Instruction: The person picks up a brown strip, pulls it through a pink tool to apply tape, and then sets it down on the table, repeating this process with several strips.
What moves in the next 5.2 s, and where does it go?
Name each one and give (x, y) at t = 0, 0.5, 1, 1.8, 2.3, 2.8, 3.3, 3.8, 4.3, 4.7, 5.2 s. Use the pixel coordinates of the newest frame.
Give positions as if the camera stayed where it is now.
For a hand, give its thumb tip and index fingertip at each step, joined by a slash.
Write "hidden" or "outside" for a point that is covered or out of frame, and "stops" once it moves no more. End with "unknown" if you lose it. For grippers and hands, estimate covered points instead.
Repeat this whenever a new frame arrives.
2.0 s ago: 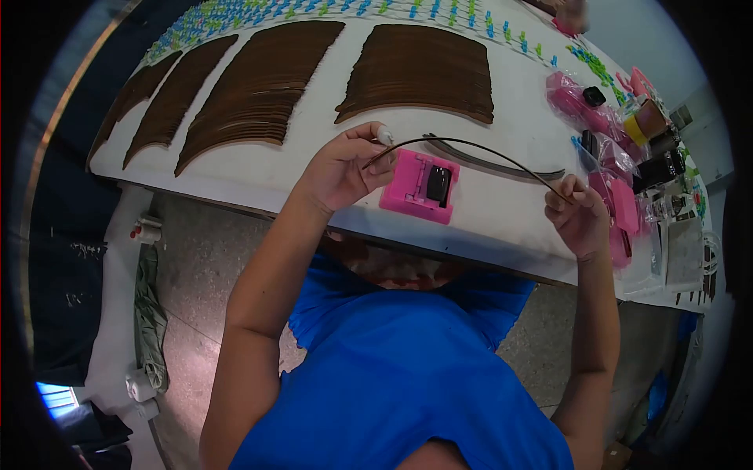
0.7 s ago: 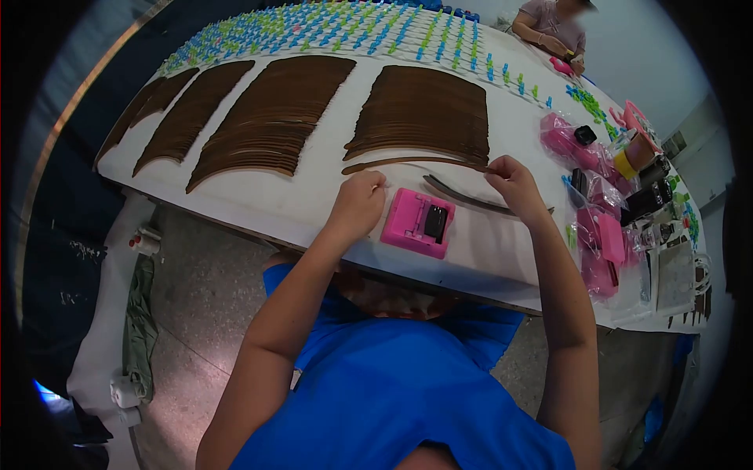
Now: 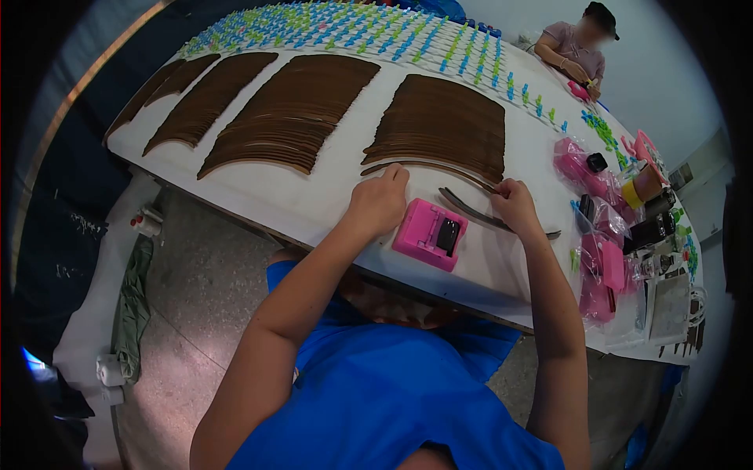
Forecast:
small bundle of brown strips: (491, 220) (491, 220) (491, 220) (491, 220) (495, 224) (495, 225) (495, 224) (499, 224) (508, 236) (514, 241) (519, 248)
left hand: (401, 195)/(401, 179) (401, 192)/(400, 176) (403, 192)/(405, 180) (407, 188)/(412, 175) (395, 194)/(394, 183) (394, 196)/(386, 183) (393, 194)/(386, 183) (398, 195)/(396, 189) (421, 223)/(417, 196) (419, 269)/(428, 202) (427, 269)/(434, 204)
right hand: (495, 197)/(496, 192) (493, 195)/(494, 191) (497, 203)/(502, 190) (476, 202)/(479, 184) (502, 232)/(504, 217) (510, 245)/(514, 236) (513, 241)/(515, 236) (520, 236)/(524, 233) (522, 243)/(523, 241) (526, 249)/(529, 246) (534, 254)/(537, 252)

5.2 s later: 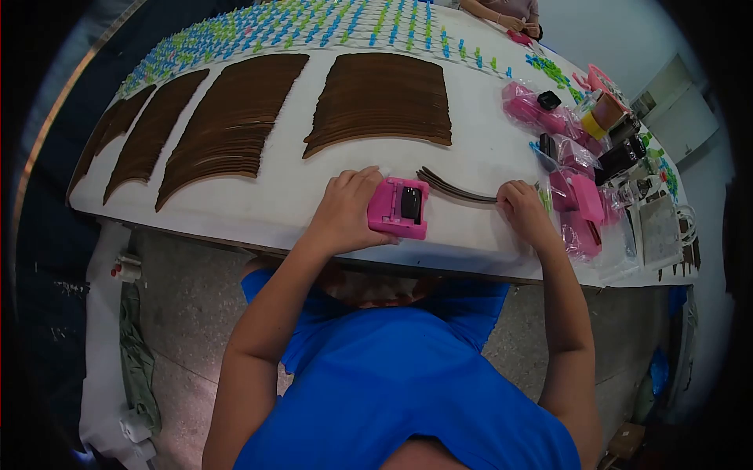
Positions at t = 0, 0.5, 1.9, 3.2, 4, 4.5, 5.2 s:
thin brown strip: hidden (459, 165) (290, 129) (336, 107) (316, 123) (310, 183) (315, 189)
left hand: (392, 242)/(382, 175) (400, 204)/(385, 151) (355, 158)/(364, 154) (386, 174)/(382, 177) (365, 176)/(372, 177) (376, 200)/(386, 195) (378, 202)/(391, 199)
right hand: (501, 203)/(503, 200) (501, 188)/(504, 184) (423, 242)/(421, 172) (413, 197)/(409, 188) (413, 196)/(407, 187) (436, 205)/(420, 199) (446, 207)/(432, 202)

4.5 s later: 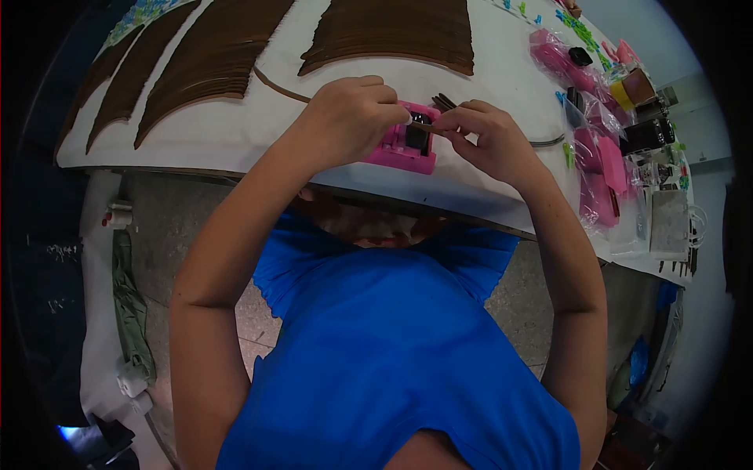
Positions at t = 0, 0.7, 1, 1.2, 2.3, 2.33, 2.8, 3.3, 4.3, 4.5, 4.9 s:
thin brown strip: (304, 99) (308, 106) (432, 130) (466, 137) (546, 93) (548, 89) (484, 99) (462, 81) (450, 74) (445, 68) (421, 64)
left hand: (383, 122)/(395, 117) (385, 124)/(401, 121) (394, 126)/(407, 123) (396, 126)/(410, 123) (444, 127)/(457, 114) (446, 126)/(458, 113) (376, 91)/(389, 74) (328, 92)/(336, 75) (303, 103)/(312, 91) (301, 106)/(312, 96) (289, 102)/(295, 94)
right hand: (453, 135)/(435, 126) (464, 140)/(449, 131) (523, 164)/(516, 155) (553, 176)/(550, 167) (639, 100)/(636, 82) (638, 96)/(634, 78) (591, 153)/(591, 146) (594, 166)/(582, 149) (568, 155)/(575, 122) (553, 135)/(560, 112) (529, 121)/(533, 105)

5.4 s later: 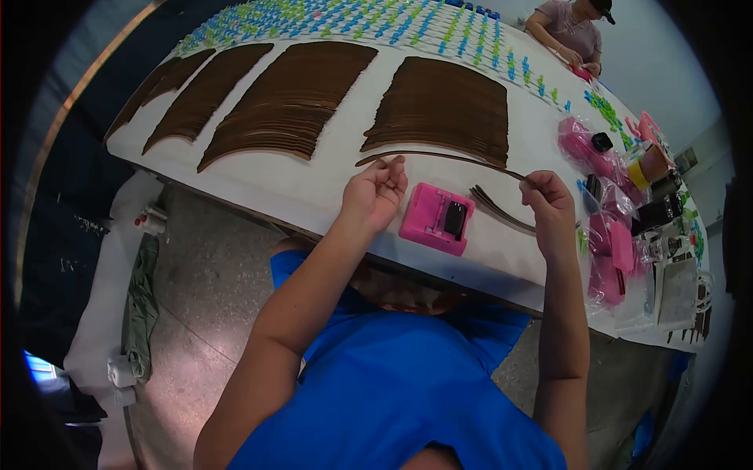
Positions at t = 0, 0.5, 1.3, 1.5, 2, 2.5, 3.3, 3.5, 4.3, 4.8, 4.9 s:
thin brown strip: (447, 155) (436, 156) (440, 155) (437, 155) (437, 148) stops
left hand: (386, 170)/(388, 158) (393, 188)/(404, 182) (413, 188)/(415, 176) (415, 188)/(415, 172) (415, 178)/(415, 160) (410, 177)/(414, 162) (415, 177)/(414, 159) (409, 174)/(407, 162) (394, 180)/(387, 172) (407, 179)/(404, 175) (425, 180)/(423, 175)
right hand: (525, 186)/(526, 180) (502, 186)/(505, 184) (483, 201)/(491, 186) (479, 199)/(490, 187) (474, 188)/(486, 173) (478, 189)/(490, 171) (474, 185)/(484, 167) (475, 185)/(485, 168) (524, 234)/(529, 231) (536, 231)/(539, 228) (537, 229)/(539, 226)

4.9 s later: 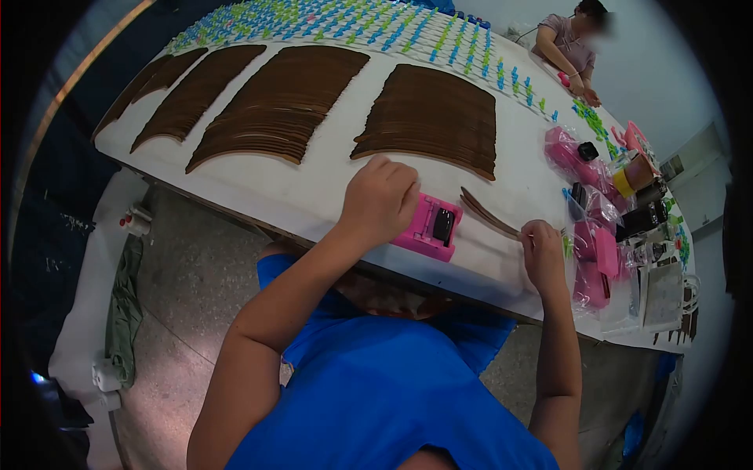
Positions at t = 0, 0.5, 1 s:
thin brown strip: (504, 224) (464, 199) (375, 137)
left hand: (415, 187)/(414, 182) (430, 198)/(430, 194) (433, 193)/(438, 188)
right hand: (523, 235)/(526, 232) (518, 222)/(523, 218) (469, 214)/(470, 208)

